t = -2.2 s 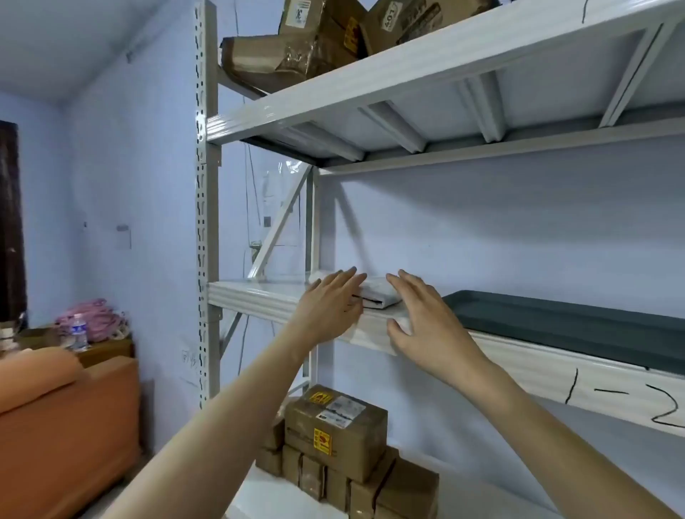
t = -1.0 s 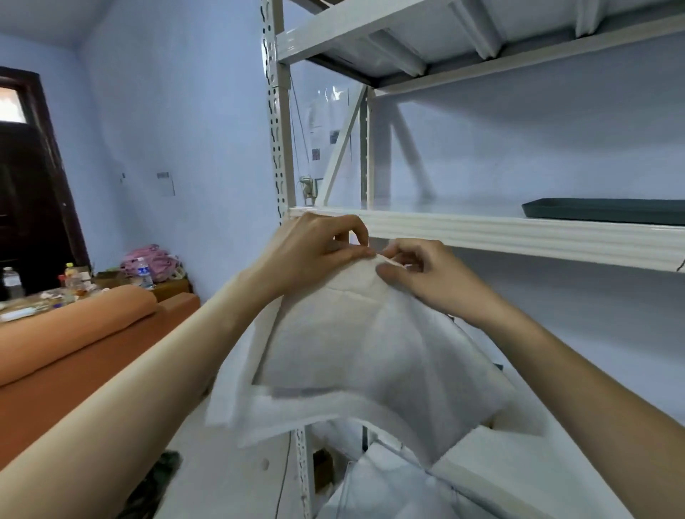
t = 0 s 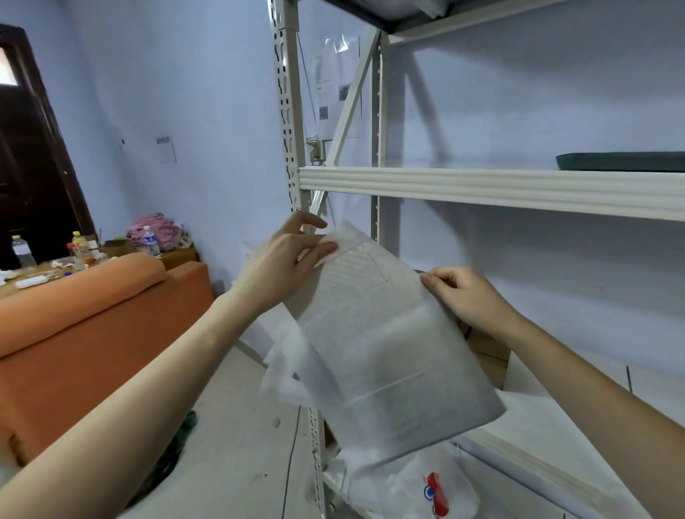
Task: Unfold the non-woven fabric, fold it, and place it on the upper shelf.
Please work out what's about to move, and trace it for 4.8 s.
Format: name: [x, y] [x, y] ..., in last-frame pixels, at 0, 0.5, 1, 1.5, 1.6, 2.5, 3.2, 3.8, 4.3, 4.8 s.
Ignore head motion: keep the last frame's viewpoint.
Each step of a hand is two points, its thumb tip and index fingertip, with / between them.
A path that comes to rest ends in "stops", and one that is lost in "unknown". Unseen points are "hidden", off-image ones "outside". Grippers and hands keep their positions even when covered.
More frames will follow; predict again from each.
grey and white non-woven fabric: [380, 348] [322, 380] [332, 394] [353, 376] [360, 377] [380, 335] [419, 367] [476, 387] [428, 388] [388, 370]
left hand: [333, 243]/[331, 259] [367, 278]/[383, 279] [336, 250]/[338, 260] [301, 233]/[307, 227] [338, 253]/[334, 227] [376, 221]/[355, 206] [309, 238]/[321, 240] [422, 327]/[439, 288] [408, 326]/[389, 326] [395, 309]/[396, 308]
right hand: [419, 274]/[415, 294] [371, 294]/[357, 237] [377, 319]/[377, 315] [432, 298]/[446, 304] [426, 283]/[442, 292] [417, 334]/[418, 333] [452, 278]/[431, 268] [440, 277]/[423, 284] [493, 276]/[461, 264] [401, 320]/[395, 283]

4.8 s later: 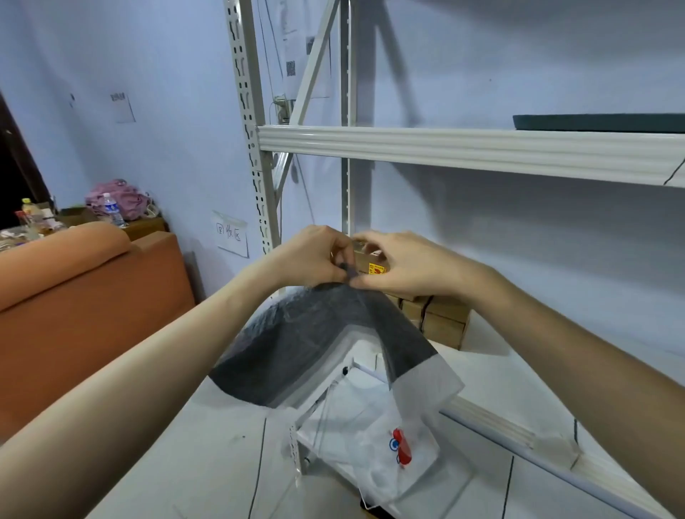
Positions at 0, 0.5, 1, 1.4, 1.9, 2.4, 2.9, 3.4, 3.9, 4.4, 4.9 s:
grey and white non-woven fabric: [337, 332] [333, 345] [342, 328] [352, 327] [340, 317] [335, 327] [335, 298] [482, 260] [608, 83] outside [651, 126]
left hand: [348, 273]/[348, 272] [347, 286]/[332, 280] [333, 274]/[305, 272] [323, 263]/[298, 273] [318, 256]/[304, 262] [304, 227]/[339, 224] [325, 223]/[352, 198] [428, 175]/[446, 138] outside outside [644, 91]/[638, 102]
right hand: [350, 282]/[348, 247] [369, 274]/[366, 282] [366, 276]/[367, 277] [370, 273]/[382, 273] [372, 264]/[377, 278] [319, 260]/[330, 287] [377, 257]/[385, 198] [512, 181]/[523, 189] outside outside outside

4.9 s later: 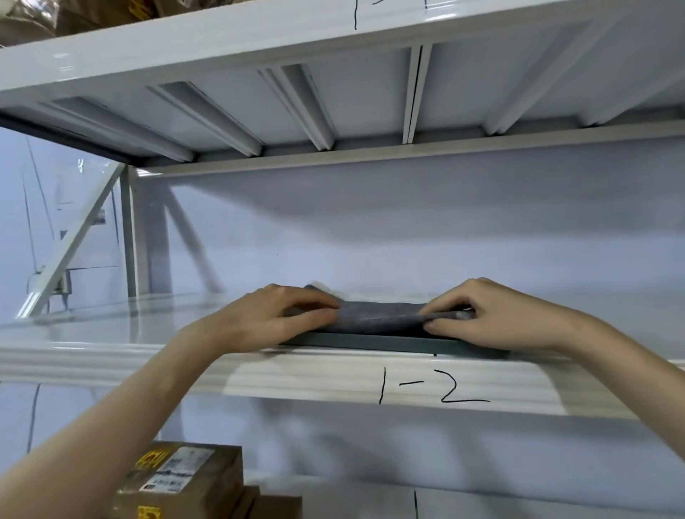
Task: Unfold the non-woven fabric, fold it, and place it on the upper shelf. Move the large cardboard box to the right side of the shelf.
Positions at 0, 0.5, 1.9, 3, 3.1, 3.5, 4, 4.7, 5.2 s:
grey and white non-woven fabric: [375, 317] [372, 314] [297, 303] stops
large cardboard box with yellow stickers: [182, 482] [182, 482] [182, 482] [172, 485] [173, 486] [173, 482] [220, 485] outside [273, 516]
left hand: [331, 313]/[346, 309] [372, 329]/[381, 325] outside/[120, 498] outside/[132, 460] outside/[129, 466] outside/[117, 467] outside/[155, 472] [189, 510]/outside outside
right hand: [420, 324]/[413, 336] [417, 327]/[437, 345] outside/[180, 482] outside/[206, 460] [194, 516]/[204, 463] [204, 518]/[212, 466] outside/[265, 469] [334, 446]/[324, 433] [324, 453]/[316, 433]

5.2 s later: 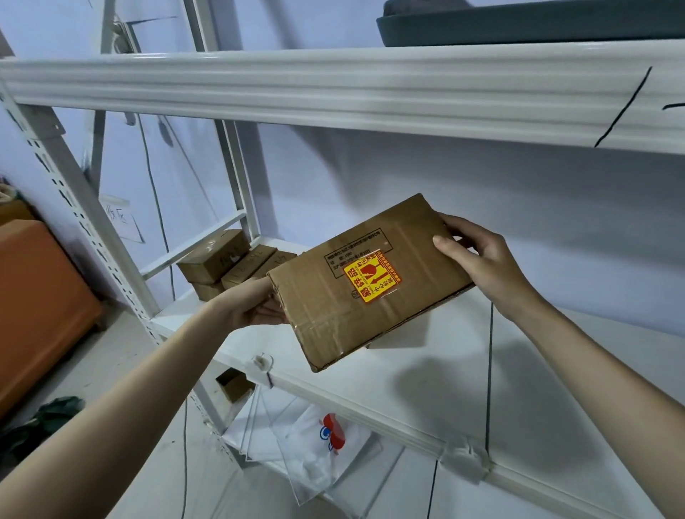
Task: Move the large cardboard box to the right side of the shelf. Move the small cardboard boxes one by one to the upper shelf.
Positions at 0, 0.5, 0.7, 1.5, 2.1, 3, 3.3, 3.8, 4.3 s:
large cardboard box with yellow stickers: [371, 280] [456, 301] [504, 351] [508, 402] stops
small plain cardboard box: [354, 313] [354, 313] [354, 313] [354, 313] [353, 301] [364, 246] [364, 246] [355, 281] [346, 284]
left hand: [284, 292]/[281, 310] [399, 332]/[399, 295] [476, 412]/[448, 361] [378, 329]/[366, 288] [333, 330]/[334, 298] [350, 287]/[330, 202] [341, 296]/[324, 226] [304, 342]/[310, 267] [301, 345]/[311, 286]
right hand: [436, 234]/[427, 214] [533, 236]/[511, 253] [524, 303]/[527, 300] [439, 286]/[445, 250] [351, 325]/[368, 289] [412, 271]/[407, 212] [415, 273]/[404, 198] [393, 322]/[394, 242] [386, 331]/[396, 241]

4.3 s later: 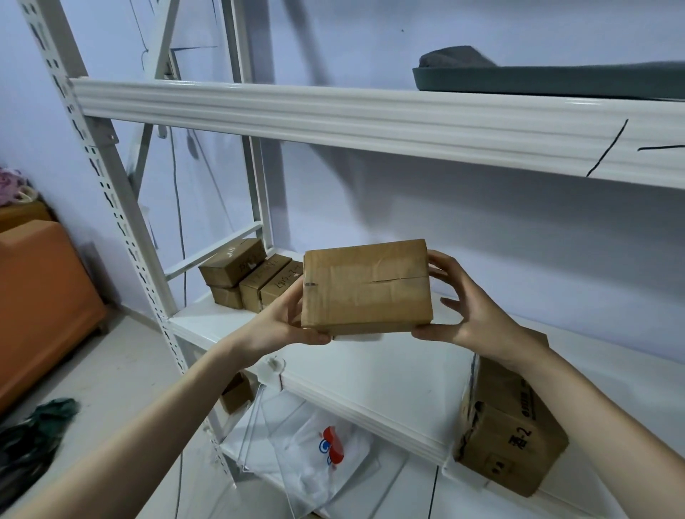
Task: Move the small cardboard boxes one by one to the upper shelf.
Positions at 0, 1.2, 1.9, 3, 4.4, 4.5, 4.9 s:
large cardboard box with yellow stickers: [511, 419] [511, 419] [511, 419] [511, 419] [681, 388] outside outside
small plain cardboard box: [367, 287] [425, 282] outside [641, 47] stops
left hand: [323, 341]/[335, 288] [367, 263]/[373, 253] outside outside outside outside outside
right hand: [404, 329]/[415, 250] [548, 329]/[530, 244] outside outside outside outside outside

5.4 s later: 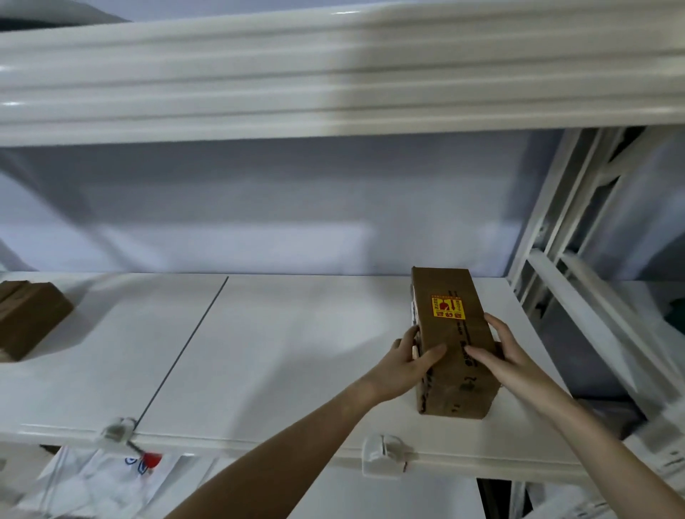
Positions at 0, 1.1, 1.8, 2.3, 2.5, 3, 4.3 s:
large cardboard box with yellow stickers: [453, 340] hidden hidden hidden [488, 326] [488, 326] hidden
slim cardboard box marked 4-4: [32, 319] [32, 319] [24, 317] [78, 289] [130, 274] [331, 321] [304, 332]
slim cardboard box marked 4-3: outside outside outside [16, 291] [72, 277] [290, 317] [285, 335]
left hand: [453, 342]/[431, 321] outside outside [28, 309]/[36, 285] [88, 304]/[105, 267] [305, 356]/[303, 297] [50, 315]/[33, 280]
right hand: [463, 344]/[470, 310] outside/[2, 286] outside/[15, 299] [48, 314]/[74, 276] [113, 302]/[131, 262] [322, 356]/[339, 309] [119, 309]/[132, 264]

